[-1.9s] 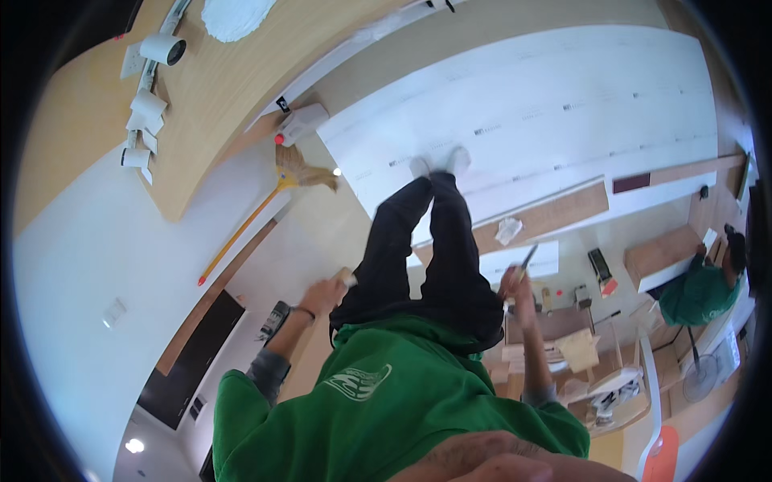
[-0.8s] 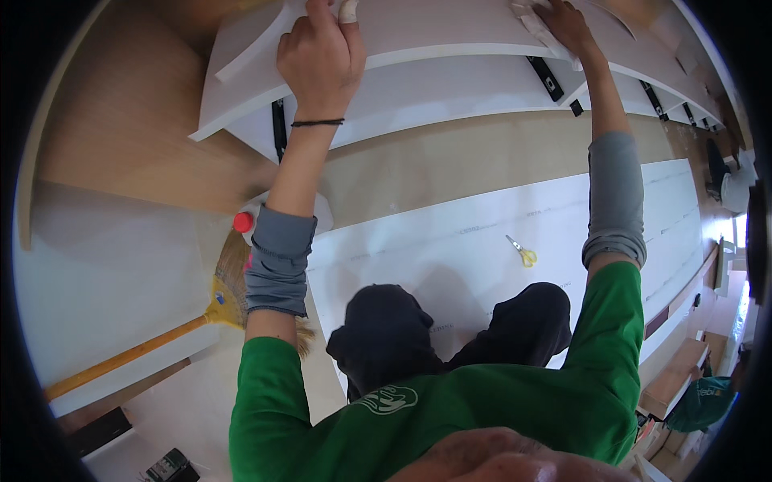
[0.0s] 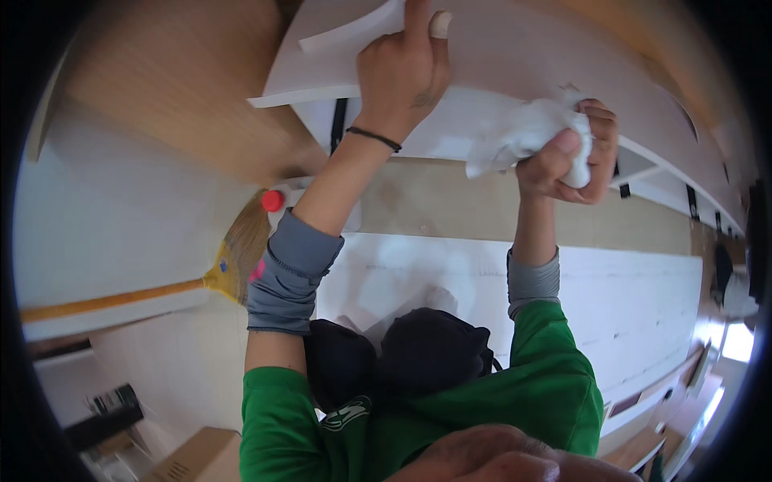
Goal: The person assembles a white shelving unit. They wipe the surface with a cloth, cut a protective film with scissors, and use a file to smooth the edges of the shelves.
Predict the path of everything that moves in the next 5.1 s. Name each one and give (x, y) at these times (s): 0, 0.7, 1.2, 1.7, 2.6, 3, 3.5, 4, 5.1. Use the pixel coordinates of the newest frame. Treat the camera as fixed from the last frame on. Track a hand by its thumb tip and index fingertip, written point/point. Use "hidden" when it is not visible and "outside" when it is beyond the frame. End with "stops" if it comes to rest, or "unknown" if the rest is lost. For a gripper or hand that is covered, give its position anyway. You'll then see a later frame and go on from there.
crumpled white cloth: (537, 136) (366, 106) (274, 142) (295, 132) (682, 180) (671, 167) (600, 129) (480, 117) (407, 21)
left hand: (421, 25)/outside (270, 88)/(277, 73) (278, 97)/(285, 79) (261, 103)/(266, 81) (486, 87)/(518, 66) (495, 89)/(525, 67) (501, 92)/(542, 72) (262, 92)/(256, 64) (285, 106)/(290, 84)
right hand: (547, 83)/(554, 91) (355, 96)/(386, 91) (262, 149)/(267, 129) (264, 148)/(282, 128) (711, 218)/(712, 210) (692, 158)/(693, 154) (618, 130)/(631, 123) (475, 109)/(488, 94) outside

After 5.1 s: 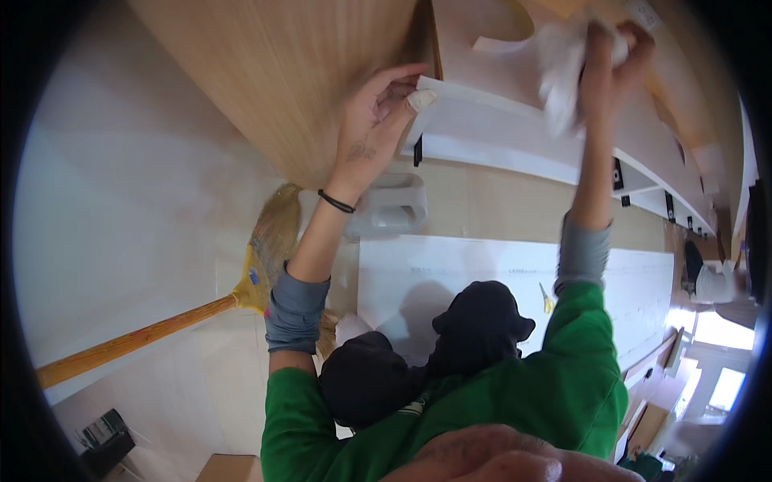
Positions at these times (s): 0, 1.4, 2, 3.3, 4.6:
yellow-handled scissors: (546, 300) (525, 279) (433, 183) (418, 141) (425, 137)
crumpled white cloth: (569, 66) (607, 97) stops
left hand: (430, 96)/(425, 73) (407, 92)/(403, 60) (400, 84)/(407, 69) (415, 82)/(419, 69) (418, 82)/(421, 75)
right hand: (596, 28)/(615, 27) (521, 291)/(527, 278) (411, 208)/(404, 178) (389, 141)/(404, 114) (390, 131)/(407, 101)

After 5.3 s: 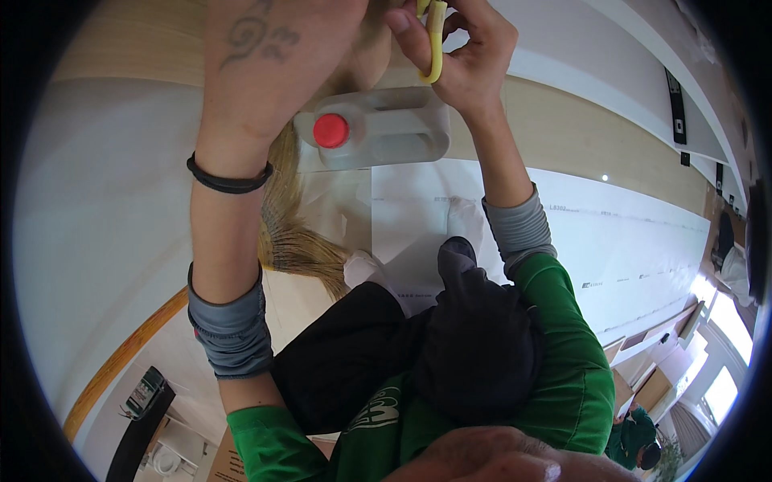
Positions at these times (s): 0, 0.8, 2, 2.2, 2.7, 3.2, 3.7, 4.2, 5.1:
yellow-handled scissors: (433, 34) (433, 27) (434, 28) (435, 26) (436, 27) (473, 71) (517, 170) (493, 180) (576, 176)
left hand: outside outside outside outside outside (278, 33)/outside (335, 250)/(333, 236) (476, 178)/(485, 167) (452, 35)/outside
right hand: (383, 25)/outside (387, 17)/outside (385, 17)/outside (389, 13)/outside (385, 9)/outside (420, 80)/(443, 53) (477, 176)/(488, 157) (466, 187)/(474, 163) (532, 228)/(582, 168)

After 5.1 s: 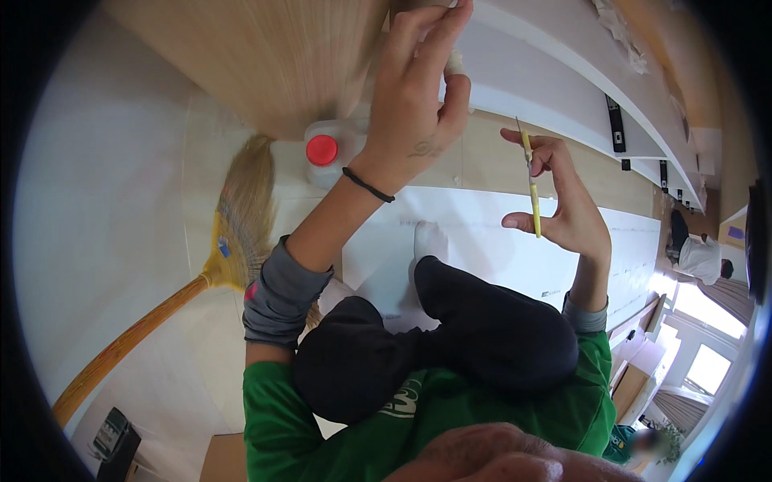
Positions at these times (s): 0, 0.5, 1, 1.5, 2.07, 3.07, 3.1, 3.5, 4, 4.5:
yellow-handled scissors: (531, 176) (510, 181) (593, 84) outside (667, 51) (490, 164) (489, 165) (490, 159) (480, 140) (443, 169)
left hand: (444, 72)/(465, 6) (431, 37)/outside (459, 44)/(437, 8) (497, 30)/(453, 5) (447, 71)/(426, 21) (429, 59)/outside (423, 59)/outside (427, 45)/outside outside (498, 40)/(546, 20)
right hand: (499, 222)/(535, 170) (504, 208)/(533, 173) (606, 117)/(604, 55) (616, 44)/outside (616, 106)/(604, 19) (441, 184)/(497, 148) (439, 183)/(497, 149) (441, 182)/(495, 146) (452, 153)/(484, 158) (424, 188)/(462, 176)

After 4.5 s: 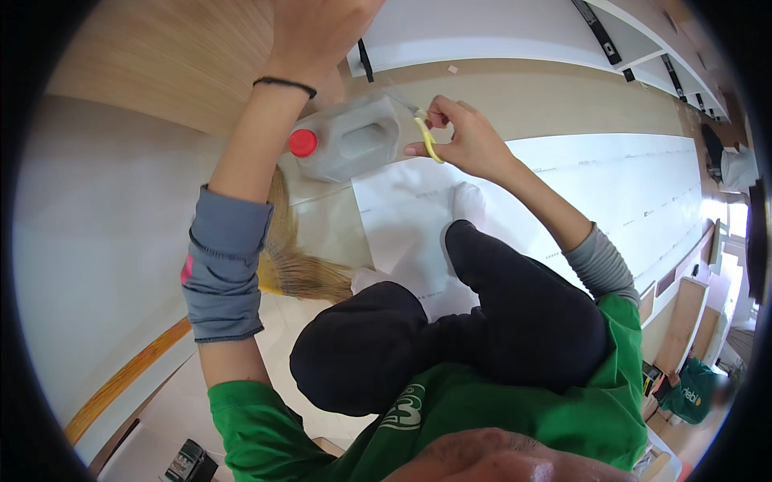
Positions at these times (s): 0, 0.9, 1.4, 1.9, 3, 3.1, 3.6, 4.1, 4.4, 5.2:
yellow-handled scissors: (421, 127) (471, 163) (472, 159) (486, 162) stops
right hand: (407, 149)/(442, 127) (474, 179)/(474, 168) (475, 178)/(472, 168) outside (566, 54)/(568, 63) (565, 19)/(572, 26) (632, 35)/(646, 40) outside outside (558, 194)/(569, 185)

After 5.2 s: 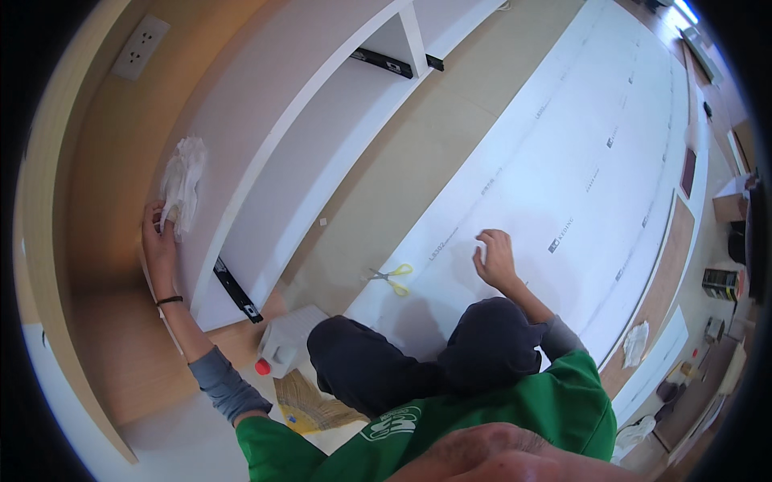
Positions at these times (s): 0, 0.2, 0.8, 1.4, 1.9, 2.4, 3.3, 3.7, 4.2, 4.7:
crumpled white cloth: (183, 183) (201, 155) (403, 16) outside outside outside outside outside outside outside
left hand: (165, 216)/(161, 202) (189, 180)/(179, 153) (381, 7)/outside (421, 7)/outside (386, 84)/(372, 14) (376, 48)/(372, 21) outside outside outside outside
right hand: (474, 249)/(474, 235) (481, 207)/(486, 191) (429, 4)/(438, 10) outside outside outside outside outside outside outside

